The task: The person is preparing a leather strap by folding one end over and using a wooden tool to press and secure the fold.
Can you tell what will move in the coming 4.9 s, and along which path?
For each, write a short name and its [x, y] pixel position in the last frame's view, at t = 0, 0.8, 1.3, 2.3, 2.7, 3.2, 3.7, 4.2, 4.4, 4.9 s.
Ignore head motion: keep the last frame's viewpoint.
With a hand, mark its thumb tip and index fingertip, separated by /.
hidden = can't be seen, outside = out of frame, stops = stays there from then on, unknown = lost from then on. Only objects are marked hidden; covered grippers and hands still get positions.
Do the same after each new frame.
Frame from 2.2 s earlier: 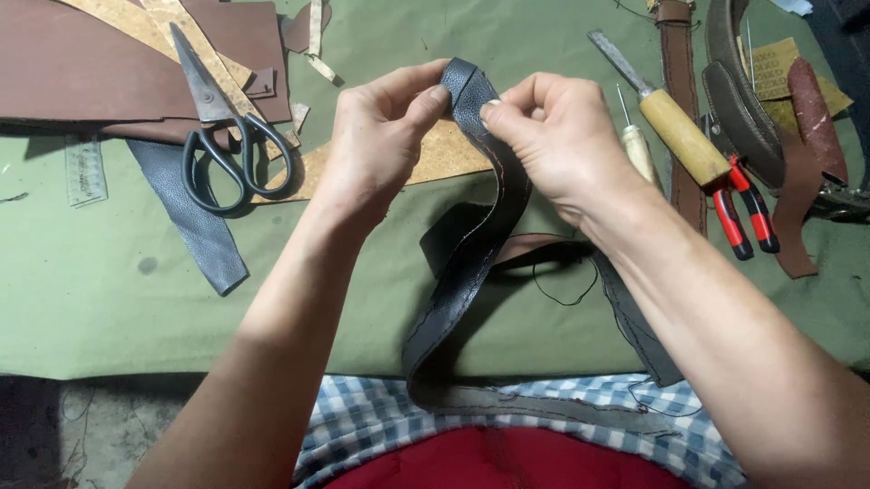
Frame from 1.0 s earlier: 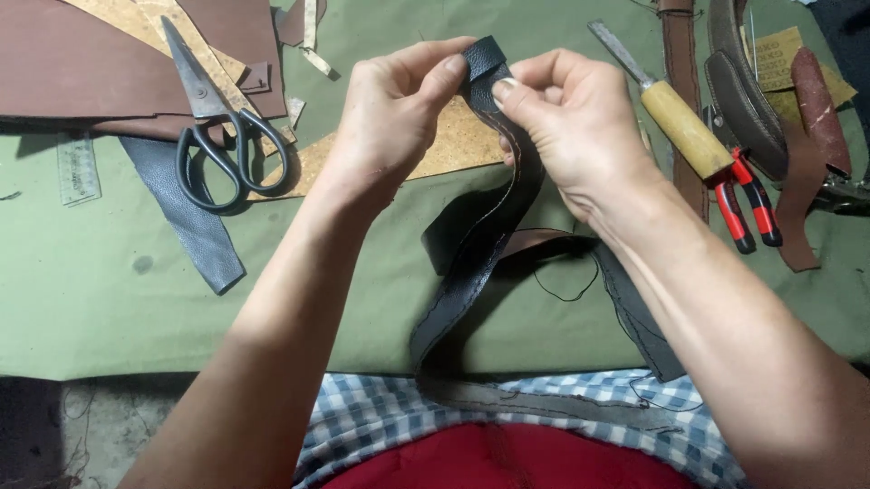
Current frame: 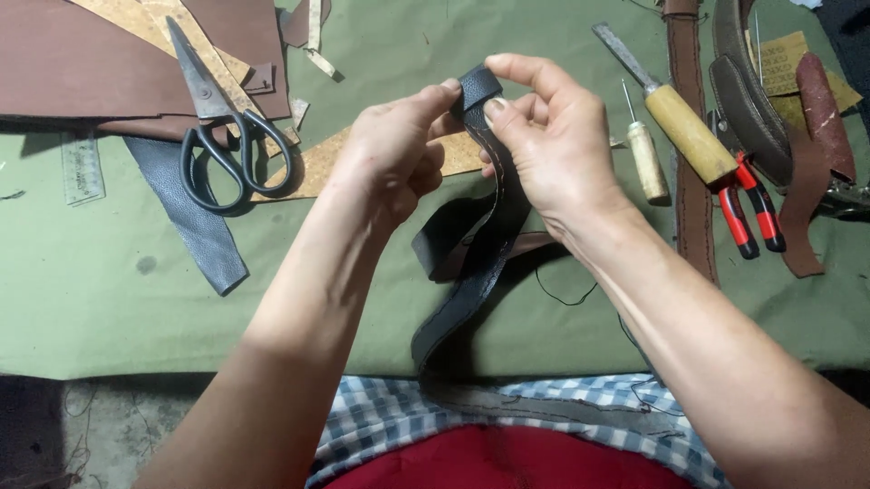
left hand: [451, 81]/[467, 99] [461, 95]/[463, 110] [453, 70]/[447, 94] [446, 67]/[460, 64] [431, 68]/[405, 80] [436, 74]/[422, 87] [438, 76]/[443, 92] [452, 75]/[464, 88] [437, 79]/[448, 113] [445, 102]/[443, 119]
right hand: [483, 105]/[487, 64] [487, 105]/[485, 84] [481, 91]/[475, 81] [477, 114]/[459, 90] [472, 104]/[470, 84] [480, 119]/[489, 127] [478, 117]/[476, 73] [476, 114]/[469, 125] [481, 110]/[472, 117] [480, 111]/[469, 106]

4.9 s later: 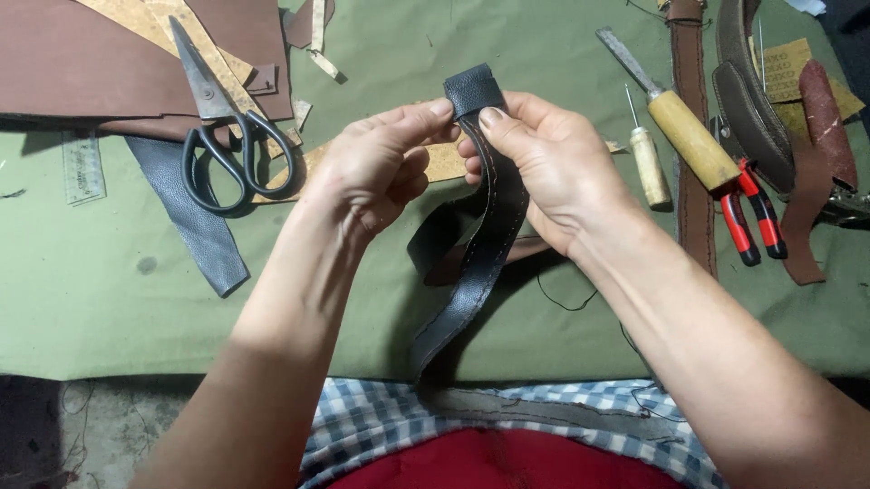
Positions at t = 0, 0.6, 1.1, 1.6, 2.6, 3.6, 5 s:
black stitched leather strap: [492, 247] [492, 248] [489, 248] [484, 247] [491, 252] [477, 250] [597, 241]
left hand: [448, 107]/[446, 124] [451, 103]/[459, 116] [459, 103]/[455, 127] [444, 95]/[443, 120] [475, 128]/[471, 127] [441, 112]/[438, 116] unknown
right hand: [483, 116]/[472, 111] [480, 122]/[479, 110] [477, 120]/[473, 116] [478, 116]/[466, 130] [489, 72]/[485, 99] [452, 131]/[456, 107] [610, 23]/[477, 67]

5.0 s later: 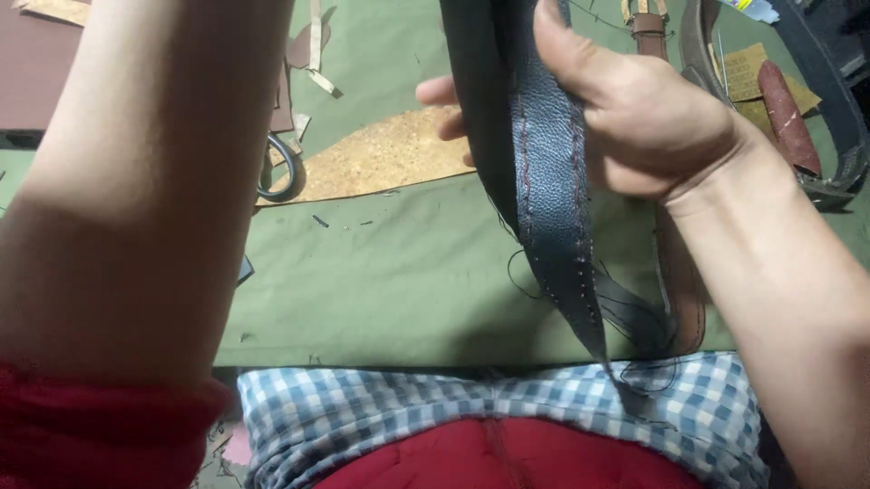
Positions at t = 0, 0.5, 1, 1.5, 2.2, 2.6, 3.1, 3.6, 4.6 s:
black stitched leather strap: [551, 204] [608, 183] [689, 129] [569, 289] [446, 163] [441, 158] [531, 254] [538, 264] [546, 275]
right hand: [537, 14]/[440, 62] outside/[508, 23] [740, 91]/[674, 173] [634, 304]/[625, 286] [441, 192]/[463, 167] [437, 177]/[459, 157] [448, 143]/[453, 152] [444, 151]/[444, 159] [454, 187]/[453, 197]

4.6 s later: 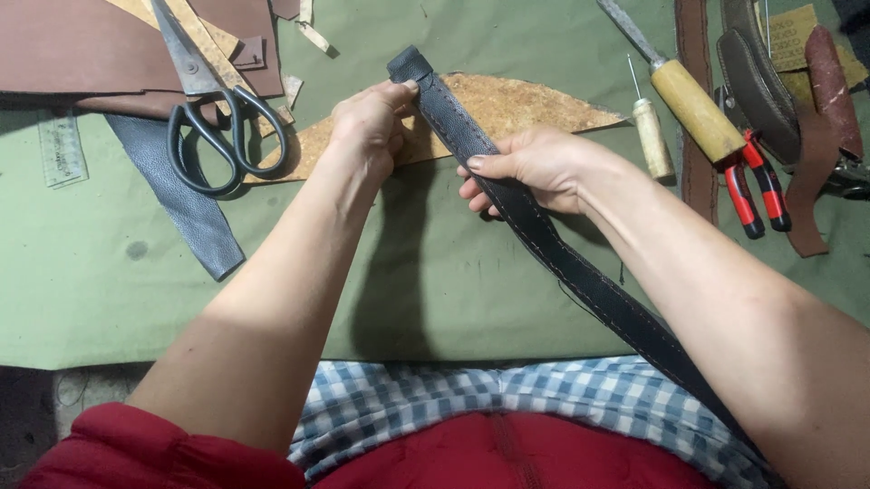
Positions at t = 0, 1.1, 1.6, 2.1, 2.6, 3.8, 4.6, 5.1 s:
black stitched leather strap: [564, 265] [571, 268] [574, 271] [572, 270] [592, 281] [557, 294] [543, 284] [547, 288]
left hand: [412, 84]/[411, 81] [414, 121]/[408, 120] [469, 165]/[461, 174] [459, 152]/[452, 161] [455, 154]/[454, 163] [474, 170]/[477, 185] [464, 173]/[454, 188] [412, 117]/[430, 104]
right hand: [467, 166]/[466, 176] [472, 173]/[473, 178] [468, 170]/[473, 176] [471, 166]/[474, 177] [526, 209]/[518, 228] [509, 139]/[498, 110] [480, 153]/[464, 126] [481, 153]/[463, 116]

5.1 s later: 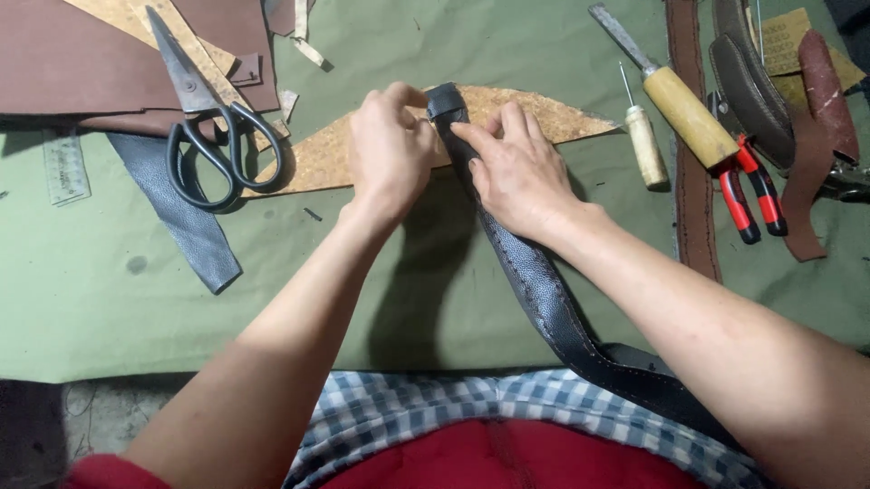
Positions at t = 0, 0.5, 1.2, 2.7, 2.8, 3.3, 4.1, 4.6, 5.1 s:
awl with pale wooden handle: [643, 137] [643, 137] [643, 137] [643, 137] [643, 137] [643, 137] [642, 136] [563, 28] [481, 77]
left hand: [408, 129]/[425, 116] [431, 111]/[437, 105] [327, 51]/[337, 49] [314, 89]/[306, 85] [314, 90]/[305, 84] [418, 153]/[434, 119] [428, 153]/[432, 144] stops
right hand: [477, 164]/[458, 127] [476, 164]/[457, 126] [476, 164]/[456, 124] [477, 164]/[458, 125] [477, 164]/[458, 126] [478, 164]/[457, 128] [635, 188]/[655, 139] outside/[665, 7] [491, 52]/[487, 56]

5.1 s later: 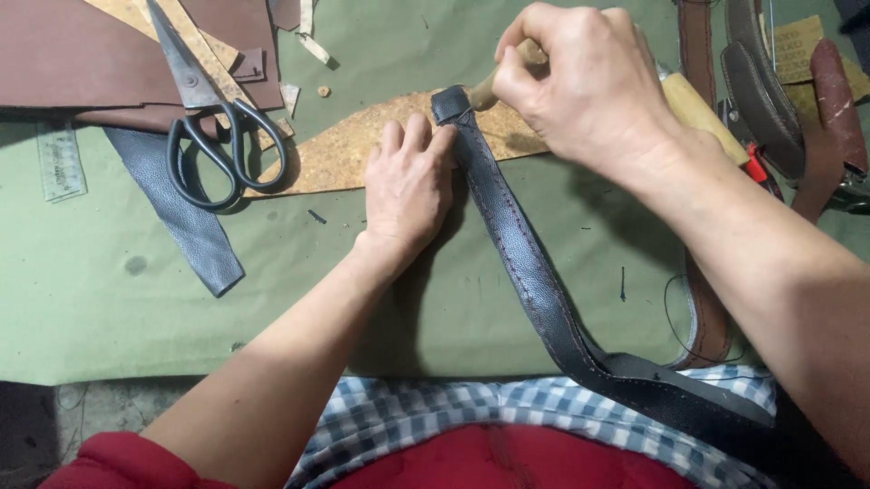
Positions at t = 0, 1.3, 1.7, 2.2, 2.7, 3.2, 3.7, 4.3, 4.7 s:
awl with pale wooden handle: [498, 82] [485, 70] [541, 46] [588, 93] [601, 101] stops
left hand: [442, 156]/[441, 146] [445, 153]/[449, 136] [438, 164]/[449, 139] [439, 159]/[451, 131] [445, 142]/[452, 126] [448, 107]/[442, 96] [459, 115]/[457, 87] [463, 121]/[480, 93] [461, 117]/[471, 100]
right hand: [510, 57]/[504, 60] [489, 45]/[493, 60] [538, 12]/[532, 47] [586, 156]/[557, 120] [470, 141]/[471, 132] [473, 146]/[470, 137] [473, 146]/[475, 142] stops

